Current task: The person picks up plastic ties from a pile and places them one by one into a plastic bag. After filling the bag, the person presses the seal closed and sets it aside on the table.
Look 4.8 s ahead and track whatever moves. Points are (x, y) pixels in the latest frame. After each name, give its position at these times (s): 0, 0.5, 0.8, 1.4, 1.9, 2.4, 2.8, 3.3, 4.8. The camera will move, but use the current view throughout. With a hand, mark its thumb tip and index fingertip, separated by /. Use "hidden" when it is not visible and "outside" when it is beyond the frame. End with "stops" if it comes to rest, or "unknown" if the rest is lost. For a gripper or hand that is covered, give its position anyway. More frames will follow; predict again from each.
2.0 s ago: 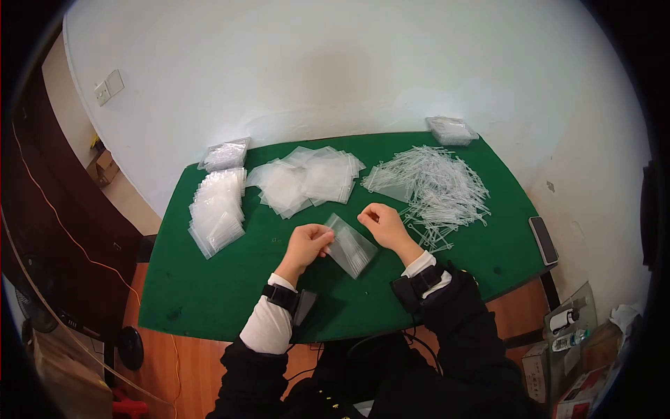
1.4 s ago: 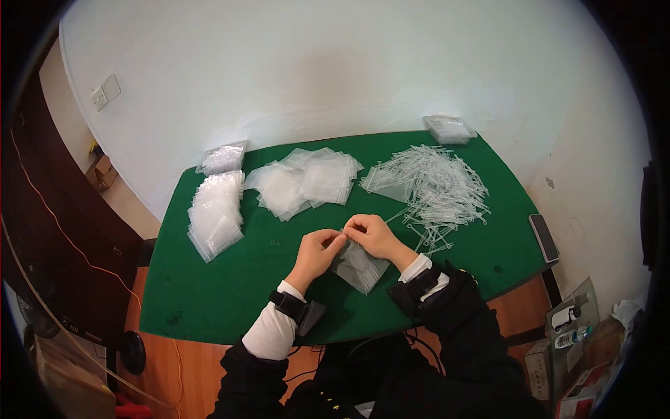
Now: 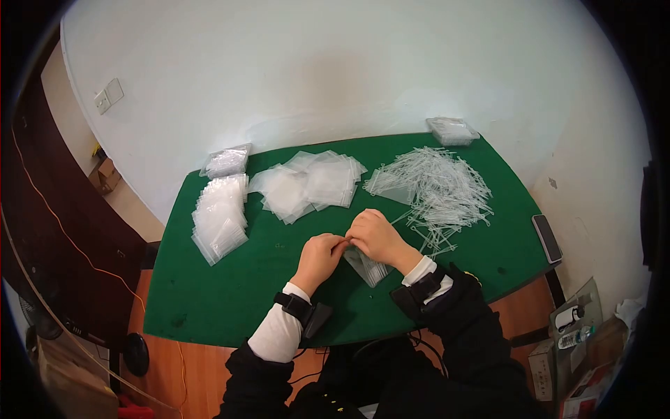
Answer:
left hand: (344, 243)/(343, 241) (342, 244)/(341, 245) (344, 250)/(343, 254) (351, 249)/(346, 251) (348, 245)/(346, 250) (345, 247)/(344, 251) (350, 252)/(346, 254) (347, 250)/(343, 254) (355, 253)/(361, 244)
right hand: (353, 242)/(351, 239) (360, 233)/(363, 231) (361, 226)/(362, 226) (349, 239)/(350, 241) (358, 226)/(358, 228) (363, 220)/(362, 216) (353, 249)/(352, 247) (362, 237)/(364, 235) (357, 230)/(361, 237)

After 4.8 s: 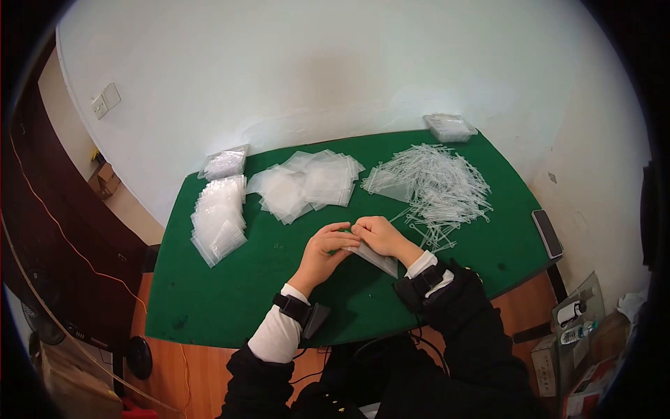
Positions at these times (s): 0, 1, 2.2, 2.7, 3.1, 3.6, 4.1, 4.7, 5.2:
clear zip bag filled with ties: (373, 257) (345, 243) (363, 261) (364, 247) (364, 244) (369, 257) (370, 249) (369, 262) (366, 263)
left hand: (353, 252)/(359, 243) (325, 231)/(325, 236) (347, 241)/(347, 243) (341, 240)/(342, 242) (338, 241)/(337, 243) (345, 247)/(343, 245) (340, 246)/(337, 245) (353, 250)/(347, 250) (349, 246)/(344, 248)
right hand: (355, 228)/(359, 235) (359, 227)/(364, 232) (351, 235)/(352, 236) (359, 221)/(363, 223) (366, 213)/(367, 209) (352, 244)/(353, 243) (363, 228)/(366, 226) (351, 239)/(352, 240) (351, 236)/(351, 237)

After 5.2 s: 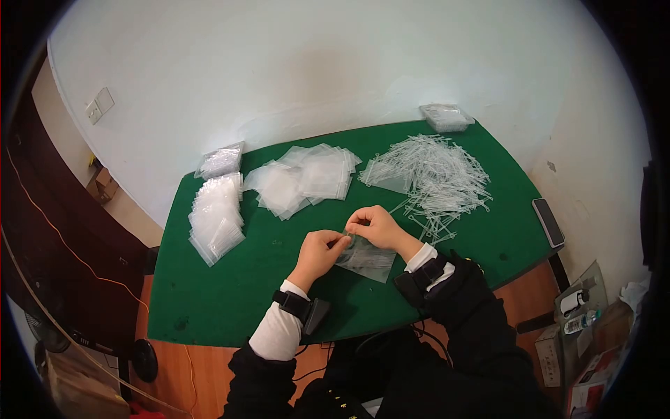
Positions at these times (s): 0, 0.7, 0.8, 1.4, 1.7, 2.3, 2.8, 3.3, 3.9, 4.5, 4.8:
clear zip bag filled with ties: (365, 257) (369, 247) (369, 247) (368, 245) (369, 255) (371, 257) (368, 253) (358, 267) (340, 238) (353, 227) (332, 230)
left hand: (347, 240)/(343, 242) (345, 239)/(340, 242) (344, 239)/(340, 241) (344, 241)/(338, 243) (345, 245)/(338, 247) (344, 246)/(339, 245) (342, 249)/(336, 250) (346, 243)/(341, 241) (324, 223)/(326, 230) (335, 231)/(334, 233) (312, 237)/(310, 240)
right hand: (349, 229)/(349, 231) (356, 218)/(356, 220) (357, 216)/(357, 218) (356, 216)/(356, 213) (351, 242)/(348, 238) (357, 237)/(358, 235) (358, 228)/(359, 227) (349, 236)/(349, 234) (350, 226)/(357, 230) (368, 195)/(374, 202) (366, 196)/(373, 204)

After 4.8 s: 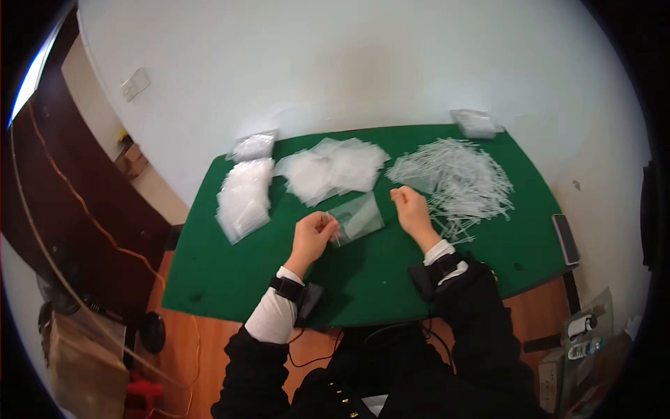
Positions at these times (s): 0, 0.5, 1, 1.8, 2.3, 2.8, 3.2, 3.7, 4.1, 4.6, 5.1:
clear zip bag filled with ties: (355, 219) (252, 219) stops
empty clear zip bag: (415, 175) (415, 175) (415, 175) (411, 170) (380, 201) (376, 210) (380, 202) (378, 192) (373, 188) stops
left hand: (335, 225)/(333, 227) (238, 224)/(238, 226) (226, 219)/(212, 213) (375, 214)/(371, 201) (354, 199)/(341, 187) (361, 204)/(357, 190) (358, 206)/(358, 200) (363, 207)/(354, 209) (375, 220)/(370, 217) (376, 219)/(368, 215) (371, 213)/(366, 209)
right hand: (391, 191)/(397, 200) (391, 192)/(395, 205) (385, 215)/(392, 212) (413, 195)/(417, 189) (393, 193)/(393, 184) (385, 198)/(384, 193) (397, 188)/(398, 183) (376, 208)/(382, 196) (375, 208)/(372, 208) (377, 209)/(376, 210) (374, 210)/(378, 211)

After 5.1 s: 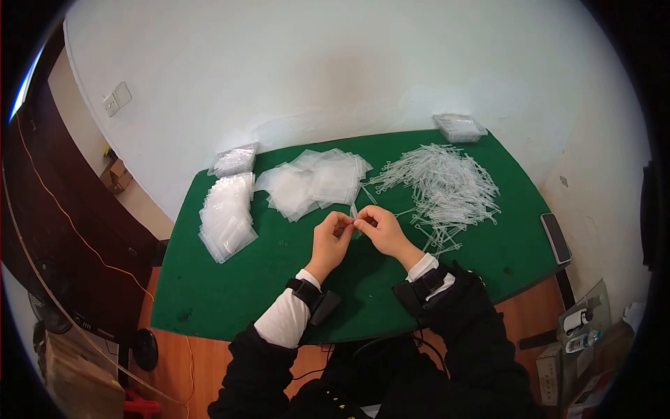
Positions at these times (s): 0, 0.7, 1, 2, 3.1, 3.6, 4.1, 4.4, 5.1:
empty clear zip bag: (352, 202) (355, 201) (341, 192) (349, 207) (336, 203) (326, 222) (294, 217) stops
small bunch of clear plastic ties: hidden hidden hidden hidden hidden hidden hidden (394, 189) (383, 201)
left hand: (354, 227)/(348, 223) (351, 230)/(356, 217) (341, 225)/(346, 211) (335, 217)/(352, 218) (320, 210)/(325, 209) (282, 206)/(289, 204) (321, 208)/(332, 208) (321, 209)/(332, 209) (328, 213)/(339, 208)
right hand: (356, 223)/(360, 224) (354, 228)/(359, 228) (357, 224)/(361, 223) (376, 201)/(372, 206) (369, 206)/(365, 210) (359, 193)/(357, 191) (361, 187)/(364, 180) (395, 193)/(397, 192) (386, 177)/(386, 177)

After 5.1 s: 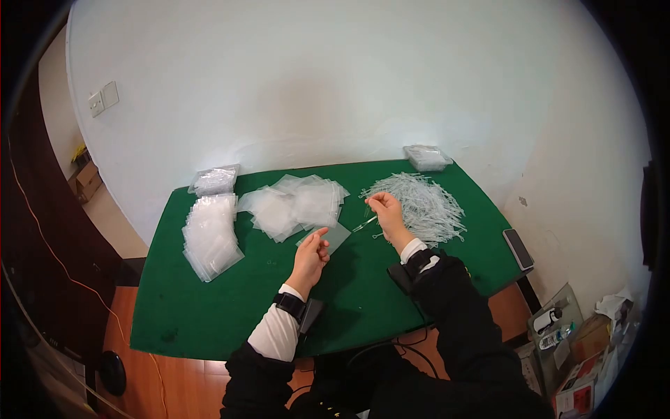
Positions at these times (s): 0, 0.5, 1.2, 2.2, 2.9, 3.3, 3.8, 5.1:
small bunch of clear plastic ties: (365, 223) (352, 237) (342, 257) (345, 259) (323, 246) (321, 242) (321, 243) (345, 254)
single clear plastic tie: hidden hidden hidden hidden (370, 228) (373, 235) (371, 234) (352, 245)
left hand: (316, 234)/(326, 230) (326, 235)/(337, 234) (343, 244)/(352, 249) (347, 249)/(356, 257) (326, 237)/(336, 241) (320, 233)/(331, 235) (323, 235)/(331, 235) (346, 249)/(356, 253)
right hand: (368, 202)/(368, 201) (354, 231)/(352, 212) (348, 238)/(345, 234) (348, 241)/(345, 239) (379, 223)/(377, 220) (382, 231)/(381, 229) (382, 235)/(384, 231) (355, 242)/(356, 239)

